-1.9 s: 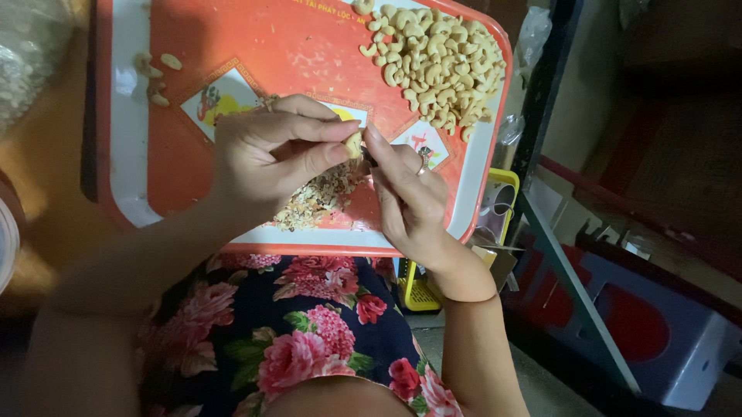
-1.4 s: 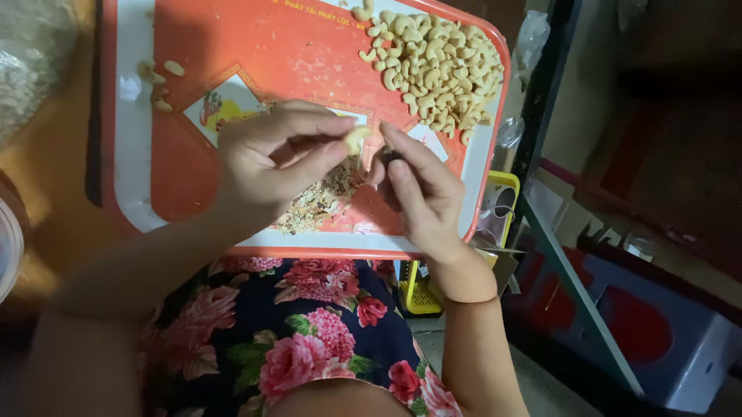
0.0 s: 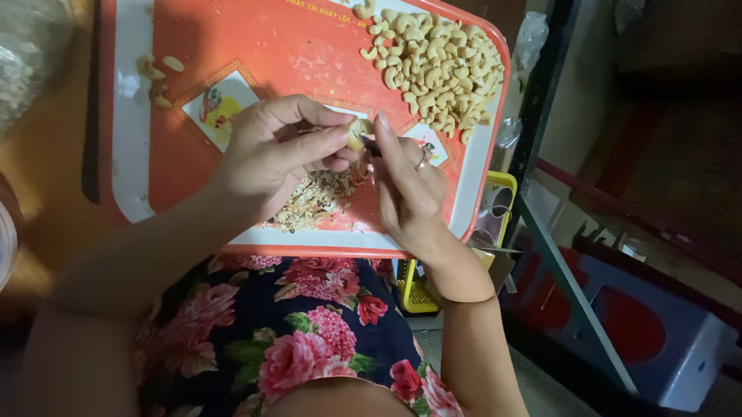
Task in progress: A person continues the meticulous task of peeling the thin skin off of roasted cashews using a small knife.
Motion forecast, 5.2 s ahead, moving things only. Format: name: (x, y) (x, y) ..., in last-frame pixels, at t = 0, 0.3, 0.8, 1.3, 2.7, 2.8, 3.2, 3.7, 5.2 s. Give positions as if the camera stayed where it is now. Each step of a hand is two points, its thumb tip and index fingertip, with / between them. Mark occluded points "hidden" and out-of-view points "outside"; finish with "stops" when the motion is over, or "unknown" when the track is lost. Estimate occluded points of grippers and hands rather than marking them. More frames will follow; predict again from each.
small black-handled knife: (372, 147) (369, 143) (378, 145) (387, 156) (369, 152) (368, 150) (373, 143) (368, 141) (376, 138)
curved pale cashew: (358, 132) (357, 130) (356, 123) (346, 121) (361, 125) stops
left hand: (341, 144)/(348, 129) (345, 144)/(357, 112) (344, 140)/(355, 112) (336, 128)/(350, 108) (351, 148)/(360, 117) (350, 144)/(358, 115) (348, 147)/(357, 117) (348, 143)/(346, 117) (349, 152)/(341, 112)
right hand: (382, 162)/(384, 127) (380, 152)/(376, 128) (386, 158)/(376, 126) (395, 174)/(384, 127) (378, 170)/(388, 114) (378, 166)/(384, 112) (373, 157)/(384, 115) (374, 154)/(378, 107) (379, 152)/(374, 112)

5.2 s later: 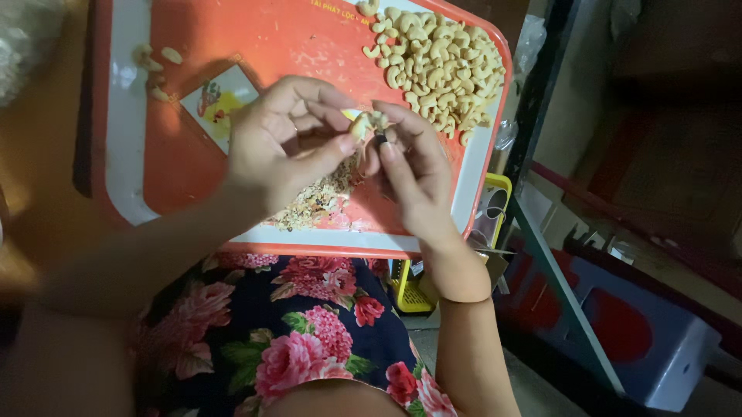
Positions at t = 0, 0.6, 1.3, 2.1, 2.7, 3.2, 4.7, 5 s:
small black-handled knife: (380, 139) (377, 154) (382, 142) (393, 162) (376, 154) (376, 152) stops
curved pale cashew: (364, 122) (360, 114) (368, 126) (354, 122) (368, 133) (368, 126) (348, 113) (363, 128)
left hand: (353, 152)/(346, 112) (346, 134)/(349, 107) (351, 148)/(354, 123) (346, 135)/(349, 110) (361, 140)/(355, 132) (346, 137)/(357, 136) (335, 120)/(338, 119) (354, 139)/(360, 141)
right hand: (384, 153)/(379, 112) (385, 166)/(381, 108) (385, 160)/(385, 110) (399, 167)/(374, 145) (384, 164)/(370, 124) (383, 166)/(382, 112) (392, 167)/(390, 114) (386, 167)/(379, 123)

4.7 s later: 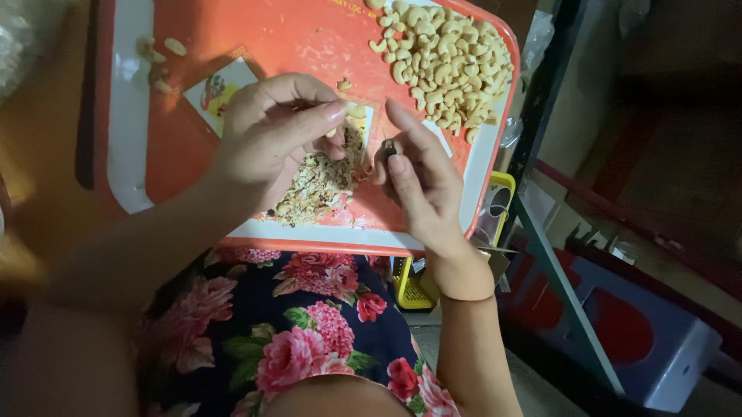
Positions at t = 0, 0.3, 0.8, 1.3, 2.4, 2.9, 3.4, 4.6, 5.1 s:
small black-handled knife: (388, 151) (385, 147) (385, 147) (386, 146) (373, 152) (317, 198) (313, 208) hidden (322, 121)
curved pale cashew: (354, 110) (368, 125) (372, 126) (373, 131) (357, 124) hidden hidden hidden hidden
left hand: (340, 117)/(343, 116) (359, 137)/(364, 138) (357, 138)/(368, 140) (360, 143)/(370, 144) (344, 126)/(341, 125) (381, 4)/(370, 6) (354, 79)/(368, 74) (359, 71)/(370, 60) unknown
right hand: (397, 165)/(396, 111) (391, 165)/(385, 120) (387, 162)/(391, 122) (398, 159)/(393, 129) (375, 168)/(354, 139) (332, 211)/(301, 182) (337, 219)/(299, 196) (361, 161)/(346, 127) (352, 156)/(333, 121)

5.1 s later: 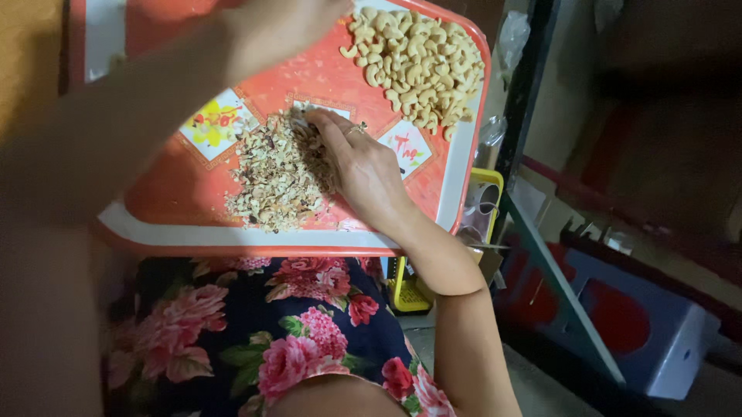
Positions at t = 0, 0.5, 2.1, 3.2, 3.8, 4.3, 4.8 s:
small black-handled knife: (301, 123) (302, 110) (328, 130) (328, 121) (342, 149) (355, 175) (356, 179)
pale cashew with bits of skin: hidden hidden hidden hidden (274, 130) (335, 151) (331, 155)
right hand: (334, 155)/(312, 122) (332, 140)/(310, 122) (337, 148)/(327, 128) (339, 134)/(328, 118) (352, 163)/(338, 131) (364, 190)/(360, 157) (364, 195)/(348, 160)

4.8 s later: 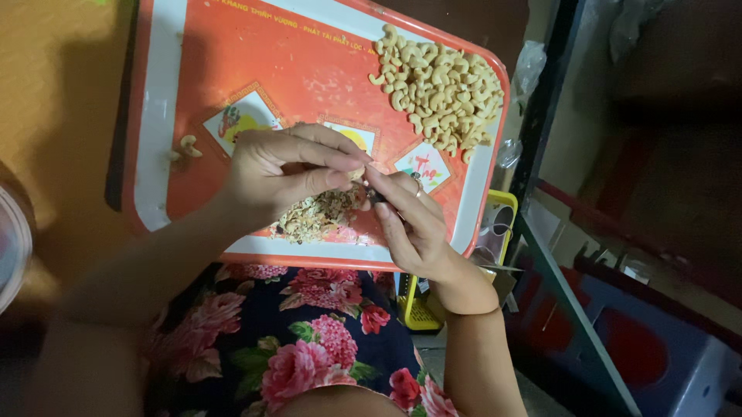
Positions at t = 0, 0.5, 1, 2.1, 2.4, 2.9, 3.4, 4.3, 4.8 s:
pale cashew with bits of skin: (355, 173) (350, 180) (349, 186) (356, 181) (355, 175) (353, 173) (356, 176) (325, 145) (341, 171)
left hand: (352, 186)/(359, 164) (352, 200)/(354, 169) (351, 204)/(348, 175) (348, 196)/(354, 154) (349, 187)/(350, 163) (346, 189)/(346, 155) (347, 185)/(338, 172) (314, 152)/(328, 135) (343, 193)/(346, 157)

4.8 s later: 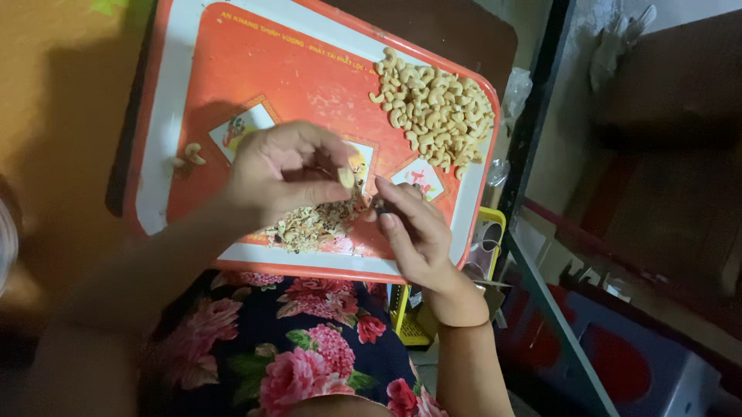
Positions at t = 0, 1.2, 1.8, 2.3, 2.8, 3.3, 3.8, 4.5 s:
small black-handled knife: (380, 207) (381, 210) (325, 235) (315, 230) (315, 236) (308, 237) (334, 228) (408, 209)
pale cashew with bits of skin: (345, 177) (348, 181) (333, 97) hidden hidden hidden hidden hidden
left hand: (347, 198)/(350, 164) (346, 197)/(351, 174) (337, 107)/(331, 93) (377, 80)/(377, 67) (397, 90)/(395, 62) (323, 58)/(347, 58) (202, 205)/(236, 205) (218, 152)/(236, 130)
right hand: (386, 220)/(375, 187) (390, 226)/(380, 192) (318, 244)/(324, 239) (314, 245)/(323, 241) (313, 252)/(302, 233) (309, 255)/(297, 236) (332, 243)/(316, 217) (399, 215)/(394, 193)

